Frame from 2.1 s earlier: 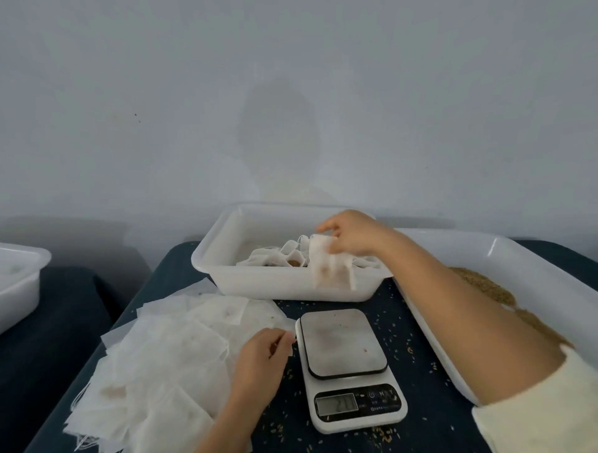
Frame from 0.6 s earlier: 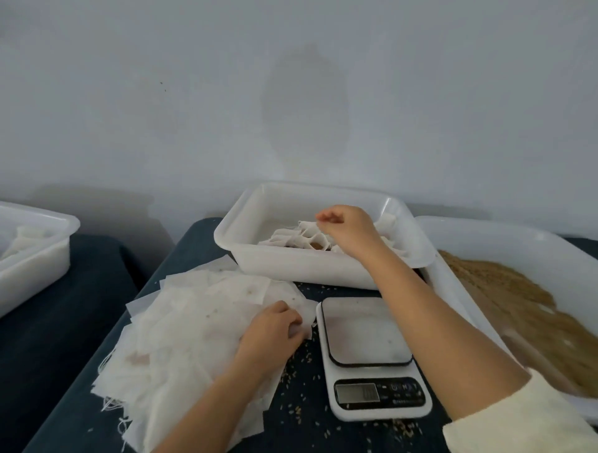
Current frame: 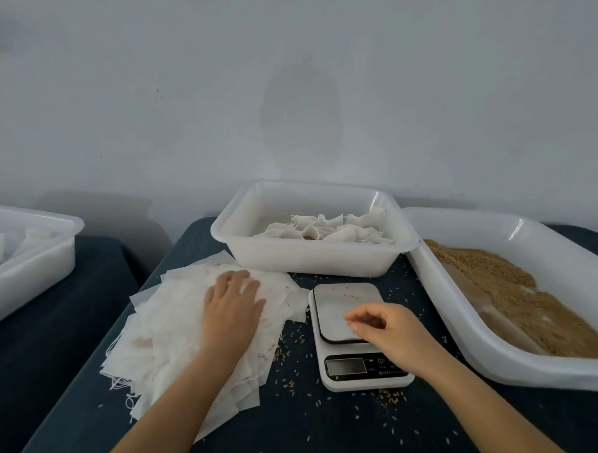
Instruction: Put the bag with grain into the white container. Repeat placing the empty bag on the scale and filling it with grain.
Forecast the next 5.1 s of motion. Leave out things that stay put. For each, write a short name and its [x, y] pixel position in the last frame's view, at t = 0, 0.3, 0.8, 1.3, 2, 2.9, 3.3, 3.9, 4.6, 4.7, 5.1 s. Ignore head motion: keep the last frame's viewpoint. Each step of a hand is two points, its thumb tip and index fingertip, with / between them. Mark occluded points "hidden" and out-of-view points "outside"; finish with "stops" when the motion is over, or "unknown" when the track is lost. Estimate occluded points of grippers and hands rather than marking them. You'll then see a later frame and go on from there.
small white drawstring bag: [252, 290] [249, 287] [273, 266] [311, 322] [297, 339] [323, 352] [317, 340] [328, 329] [338, 317] [337, 316] [340, 311]
clear plastic scoop: [483, 305] [483, 305] [483, 305] [483, 305] [483, 305] [483, 305] [483, 305] [483, 305] [481, 300] [487, 287] [546, 303]
left hand: [264, 300]/[255, 283] [250, 281]/[240, 267] [256, 249]/[249, 268] [300, 297]/[298, 317] [301, 308]/[290, 325] [315, 342]/[313, 334] [322, 346]/[310, 345] [314, 331]/[312, 328] [332, 312]/[340, 310] [332, 311]/[337, 307] [334, 306]/[340, 301]
right hand: [348, 325]/[340, 319] [351, 331]/[343, 325] [331, 314]/[328, 300] [314, 284]/[309, 289] [311, 326]/[316, 338] [316, 318]/[335, 338] [319, 331]/[331, 332] [334, 316]/[329, 308] [480, 309]/[496, 308] [486, 291]/[502, 295] [573, 294]/[583, 300]

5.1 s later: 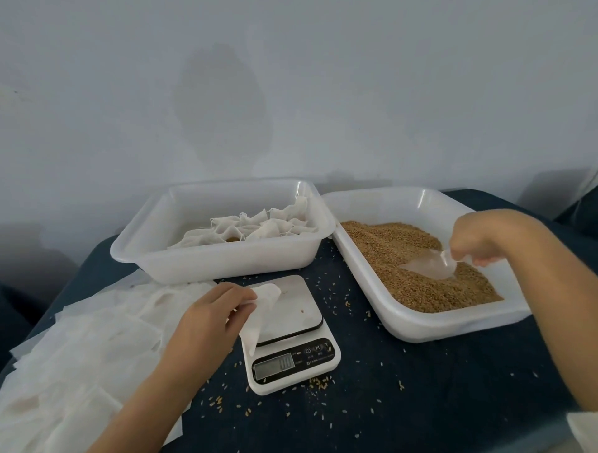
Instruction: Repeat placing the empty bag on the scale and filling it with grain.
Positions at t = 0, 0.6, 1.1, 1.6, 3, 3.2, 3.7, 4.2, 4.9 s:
small white drawstring bag: [258, 313] [254, 311] [252, 309] [232, 294] [260, 307] [257, 310] [252, 310] stops
clear plastic scoop: [441, 264] [399, 255] [399, 255] [377, 223] [322, 278] [316, 276] [309, 272] [307, 271] [293, 260]
left hand: [251, 309]/[256, 303] [244, 305]/[243, 296] [242, 308]/[242, 300] [220, 287]/[226, 287] [267, 288]/[272, 288] [265, 288]/[268, 292] [262, 288]/[268, 289] [262, 288]/[267, 289] [259, 285]/[264, 288]
right hand: [460, 252]/[467, 256] [403, 253]/[420, 269] [405, 253]/[418, 265] [395, 234]/[386, 218] [349, 275]/[334, 264] [341, 272]/[330, 263] [334, 265]/[323, 260] [333, 262]/[320, 254] [315, 250]/[302, 237]

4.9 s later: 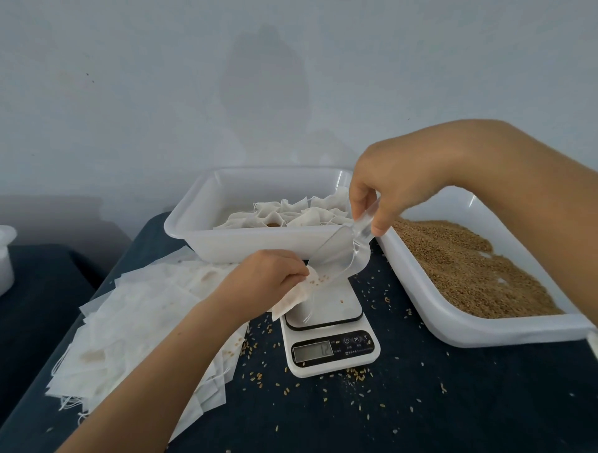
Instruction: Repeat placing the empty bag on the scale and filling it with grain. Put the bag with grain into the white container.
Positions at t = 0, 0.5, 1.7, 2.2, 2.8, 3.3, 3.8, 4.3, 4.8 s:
small white drawstring bag: [293, 294] [286, 288] [329, 290] [329, 290] [329, 290] [329, 290] [317, 285] [311, 270] [271, 183]
clear plastic scoop: [345, 249] [346, 246] [439, 266] stops
left hand: [304, 271]/[308, 275] [286, 264]/[290, 268] [327, 252]/[327, 235] [266, 303]/[270, 306] [269, 301]/[267, 326] [272, 304]/[270, 326] [271, 304]/[268, 329] [279, 309]/[278, 323] [251, 300]/[243, 283]
right hand: [368, 241]/[355, 227] [378, 241]/[365, 229] [445, 237]/[440, 239] [372, 282]/[376, 309] [370, 287]/[368, 307] [362, 286]/[355, 291] [326, 262]/[334, 269] [313, 258]/[311, 255] [279, 167]/[277, 166]

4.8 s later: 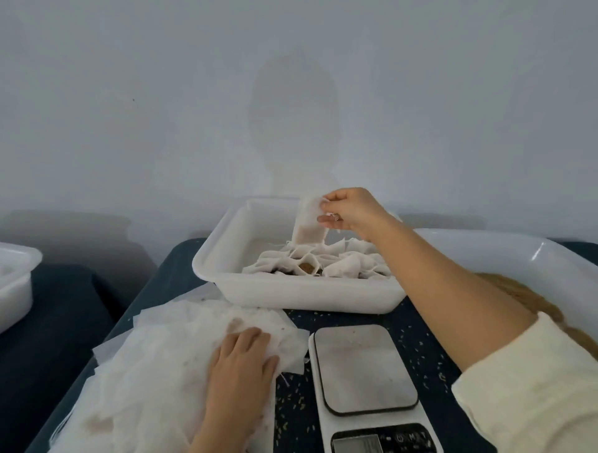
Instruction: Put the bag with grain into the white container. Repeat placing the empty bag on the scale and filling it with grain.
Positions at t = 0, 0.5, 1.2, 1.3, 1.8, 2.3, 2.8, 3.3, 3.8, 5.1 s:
small white drawstring bag: [310, 222] [327, 249] hidden hidden hidden hidden hidden hidden hidden hidden
small white drawstring bag: [260, 338] [255, 336] [276, 343] [281, 356] [289, 384] [304, 383] [314, 381] [319, 393] [337, 387] [365, 370]
clear plastic scoop: [510, 343] [510, 343] [510, 343] [510, 343] [510, 343] [510, 343] [510, 343] [510, 343] hidden [496, 324]
left hand: [280, 358]/[272, 335] [258, 342]/[259, 313] [256, 328]/[271, 319] [258, 337]/[274, 330] [261, 359]/[281, 355] [323, 389]/[315, 353] [326, 384]/[334, 381] [324, 405]/[309, 401] [331, 393]/[320, 392] [362, 368]/[355, 369]
right hand: [321, 208]/[319, 206] [332, 243]/[331, 241] [299, 345]/[309, 319] [307, 357]/[296, 348] [316, 373]/[310, 369] [311, 367]/[322, 379] [307, 366]/[308, 365] [318, 380]/[317, 352] [425, 311]/[416, 301] [495, 315]/[533, 349]

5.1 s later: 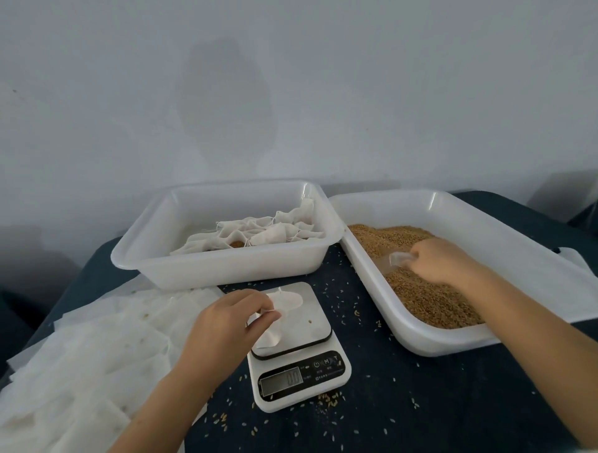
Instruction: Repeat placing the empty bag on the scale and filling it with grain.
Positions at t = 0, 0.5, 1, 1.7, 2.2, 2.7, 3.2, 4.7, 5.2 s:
small white drawstring bag: [277, 315] [264, 310] [222, 316] [223, 352] [226, 360] [225, 362] [223, 360] [298, 313] [299, 313]
clear plastic scoop: [392, 262] [397, 230] [321, 262] [306, 302] [304, 300] [305, 301] [304, 301] [368, 245] [362, 246]
left hand: [276, 315]/[270, 317] [257, 303]/[256, 306] [219, 308]/[213, 316] [240, 332]/[235, 332] [252, 336]/[247, 330] [249, 337]/[244, 333] [240, 335]/[238, 333] [303, 296]/[297, 263] [295, 301]/[289, 273]
right hand: [391, 255]/[420, 276] [420, 240]/[421, 241] [362, 272]/[340, 251] [338, 300]/[326, 299] [332, 285]/[311, 278] [335, 289]/[314, 282] [336, 295]/[314, 288] [406, 274]/[395, 251] [396, 272]/[388, 253]

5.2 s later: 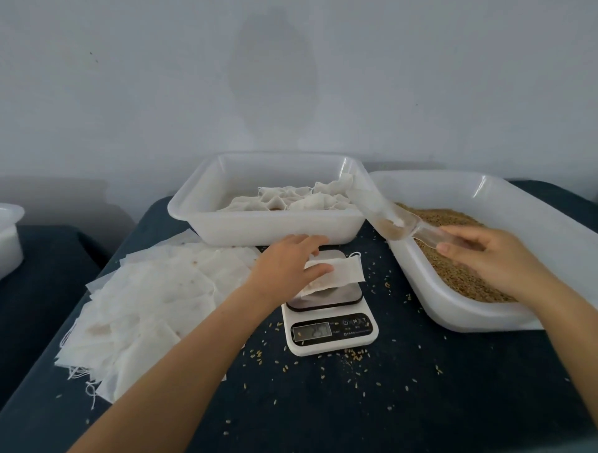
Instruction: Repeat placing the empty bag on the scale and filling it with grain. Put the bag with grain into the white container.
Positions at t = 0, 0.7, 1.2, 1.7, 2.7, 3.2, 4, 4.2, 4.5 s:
small white drawstring bag: [335, 275] [330, 274] [327, 275] [322, 265] [237, 176] [241, 196] hidden hidden hidden
clear plastic scoop: [400, 222] [438, 257] stops
left hand: [331, 263]/[328, 237] [311, 270]/[308, 248] [308, 267]/[306, 249] [302, 256]/[301, 243] [255, 218]/[259, 204] [259, 232]/[263, 219] [243, 284]/[239, 282] [242, 287]/[240, 285] [239, 278]/[235, 288]
right hand: [435, 245]/[430, 226] [441, 253]/[455, 257] [340, 259]/[349, 270] [326, 240]/[332, 249] [243, 175]/[242, 169] [249, 187]/[250, 186] [344, 283]/[336, 265] stops

